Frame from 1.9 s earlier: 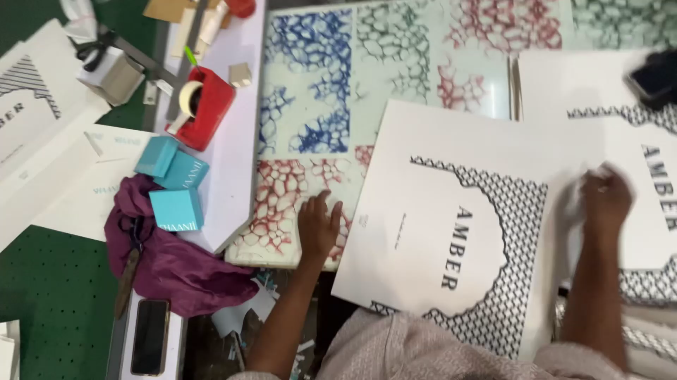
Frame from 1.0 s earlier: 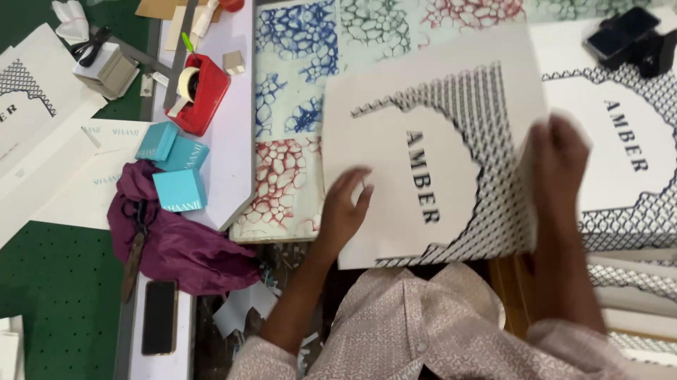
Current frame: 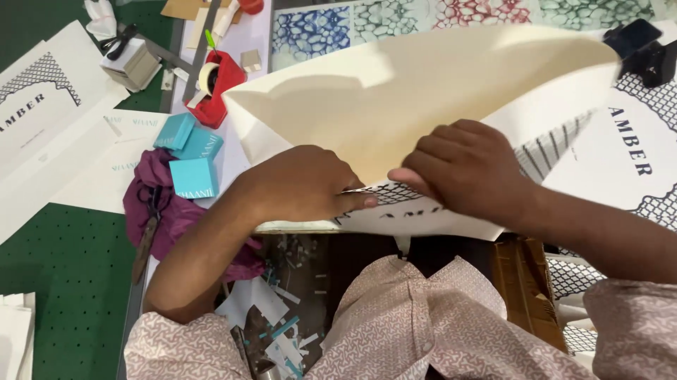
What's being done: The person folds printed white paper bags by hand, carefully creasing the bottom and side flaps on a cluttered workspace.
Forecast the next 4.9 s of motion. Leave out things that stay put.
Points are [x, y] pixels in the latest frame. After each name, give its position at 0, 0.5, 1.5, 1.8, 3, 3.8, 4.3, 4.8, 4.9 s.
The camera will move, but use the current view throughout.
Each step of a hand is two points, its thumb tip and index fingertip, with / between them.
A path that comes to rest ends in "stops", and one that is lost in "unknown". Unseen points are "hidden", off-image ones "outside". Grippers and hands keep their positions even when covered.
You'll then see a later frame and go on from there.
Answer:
white AMBER printed paper bag: [413, 127] [434, 115] [403, 153] [374, 123] [397, 94] [316, 132] [372, 189] [371, 178] [346, 170]
left hand: [373, 204]/[339, 202] [376, 254]/[361, 235] [384, 220]/[367, 196] [390, 226]/[376, 195] [424, 233]/[410, 207] [404, 225]/[399, 218] [290, 208]/[273, 183] unknown
right hand: [396, 178]/[411, 164] [369, 223]/[396, 192] [422, 277]/[454, 232] [439, 284]/[456, 237] [445, 246]/[466, 214] [421, 286]/[422, 204] [541, 190]/[531, 175] [481, 199]/[481, 202] [456, 216]/[451, 212]

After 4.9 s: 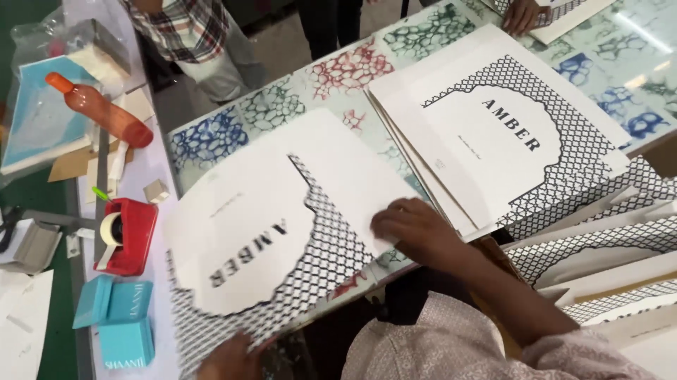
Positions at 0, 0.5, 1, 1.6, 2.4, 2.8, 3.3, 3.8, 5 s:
white AMBER printed paper bag: [280, 232] [308, 221] [311, 209] [310, 199] [311, 199] [311, 207] [327, 214] [329, 219] [338, 209]
left hand: [270, 325]/[250, 319] [264, 323]/[234, 317] [274, 314]/[240, 295] [263, 318]/[244, 283] [283, 262]/[240, 261] [261, 217]/[227, 213] [259, 203]/[226, 198] [256, 198]/[221, 194] [260, 287]/[247, 274]
right hand: [387, 231]/[381, 231] [391, 234]/[371, 220] [434, 226]/[413, 201] [428, 226]/[412, 197] [385, 208]/[396, 175] [360, 181]/[375, 149] [354, 143]/[367, 115] [357, 150]/[370, 122] [406, 194]/[406, 179]

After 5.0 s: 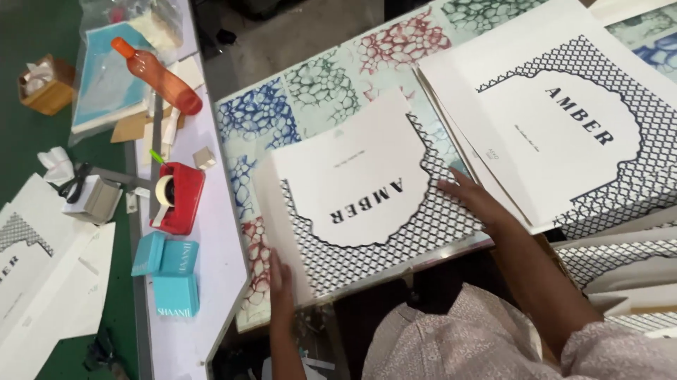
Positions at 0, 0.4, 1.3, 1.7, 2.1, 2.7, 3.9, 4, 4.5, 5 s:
white AMBER printed paper bag: [365, 195] [350, 202] [357, 205] [361, 202] [359, 202] [359, 200] [339, 174] [346, 172] [344, 170] [347, 205]
left hand: [284, 264]/[273, 250] [303, 260]/[303, 251] [315, 196]/[296, 179] [323, 189]/[301, 172] [323, 184]/[298, 170] [327, 186]/[301, 173] [288, 235]/[251, 215] [277, 225]/[255, 215] [253, 216]/[241, 202] [363, 221]/[345, 176]
right hand: [437, 184]/[438, 170] [414, 192]/[421, 185] [399, 215]/[404, 185] [369, 149]/[378, 120] [365, 143]/[375, 117] [406, 218]/[411, 188] [439, 175]/[445, 158] [437, 177]/[442, 166] [427, 178]/[476, 128] [416, 187]/[424, 176]

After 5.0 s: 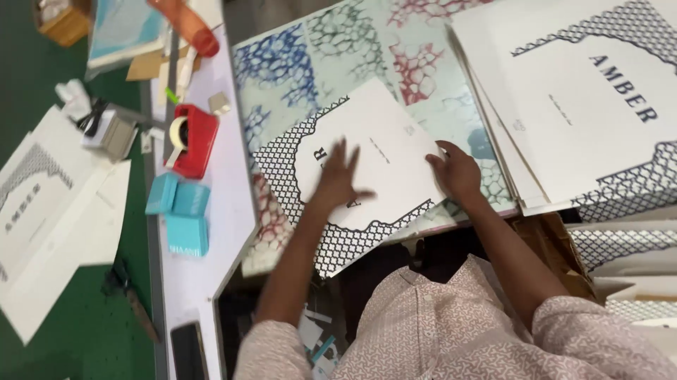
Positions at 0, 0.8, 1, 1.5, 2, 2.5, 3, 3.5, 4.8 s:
white AMBER printed paper bag: [354, 174] [346, 170] [340, 177] [352, 165] [348, 160] [332, 179] [348, 161] [318, 163] [318, 172]
left hand: [370, 191]/[354, 144] [390, 202]/[350, 156] [377, 195]/[338, 145] [376, 179]/[338, 136] [292, 139]/[294, 132] [330, 157]/[322, 141] [386, 201]/[357, 181] [379, 209]/[356, 179] [390, 232]/[384, 205]
right hand: [427, 157]/[437, 146] [398, 179]/[388, 150] [388, 179]/[373, 145] [396, 165]/[375, 141] [348, 213]/[331, 174] [382, 240]/[384, 219] [409, 187]/[414, 195] [380, 236]/[377, 223] [417, 202]/[409, 193]

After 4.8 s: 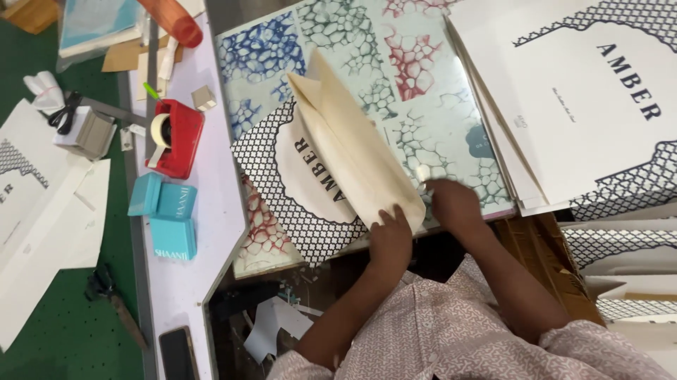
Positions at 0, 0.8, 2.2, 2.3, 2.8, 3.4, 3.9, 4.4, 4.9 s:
white AMBER printed paper bag: [326, 164] [323, 153] [342, 154] [342, 158] [347, 156] [366, 216] [374, 212] [377, 207] [375, 205]
left hand: [396, 229]/[392, 202] [378, 225]/[368, 213] [387, 229]/[371, 177] [388, 230]/[369, 179] [336, 137]/[333, 108] [354, 128]/[353, 122] [345, 144]/[345, 103] [345, 139]/[336, 122] [339, 138]/[329, 127]
right hand: [426, 201]/[419, 191] [407, 193]/[408, 196] [383, 179]/[396, 156] [378, 180]/[387, 159] [360, 186]/[370, 161] [386, 167]/[388, 154] [347, 112]/[353, 103] [381, 139]/[365, 111] [370, 124]/[372, 118]

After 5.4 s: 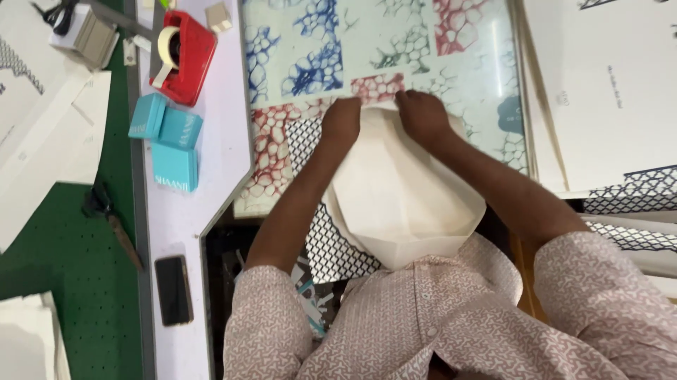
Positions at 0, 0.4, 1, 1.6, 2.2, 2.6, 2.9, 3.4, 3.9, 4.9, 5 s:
white AMBER printed paper bag: [383, 190] [383, 193] [382, 193] [383, 193] [386, 196] [392, 198] [390, 202] [397, 199] [396, 209] [406, 244] [403, 251]
left hand: [356, 111]/[358, 107] [356, 122]/[360, 110] [345, 147]/[338, 120] [340, 151]/[342, 124] [396, 154]/[375, 117] [395, 151]/[382, 115] [386, 136]/[366, 112] [387, 109]/[382, 104] [380, 125]/[380, 120] [401, 195]/[396, 187] [401, 209]/[395, 205]
right hand: [403, 104]/[403, 101] [404, 126]/[402, 101] [395, 136]/[402, 102] [399, 136]/[402, 107] [405, 138]/[402, 108] [399, 139]/[397, 107] [401, 123]/[398, 107] [407, 107]/[419, 102] [402, 130]/[416, 126] [423, 194]/[430, 185] [430, 211]/[430, 199]

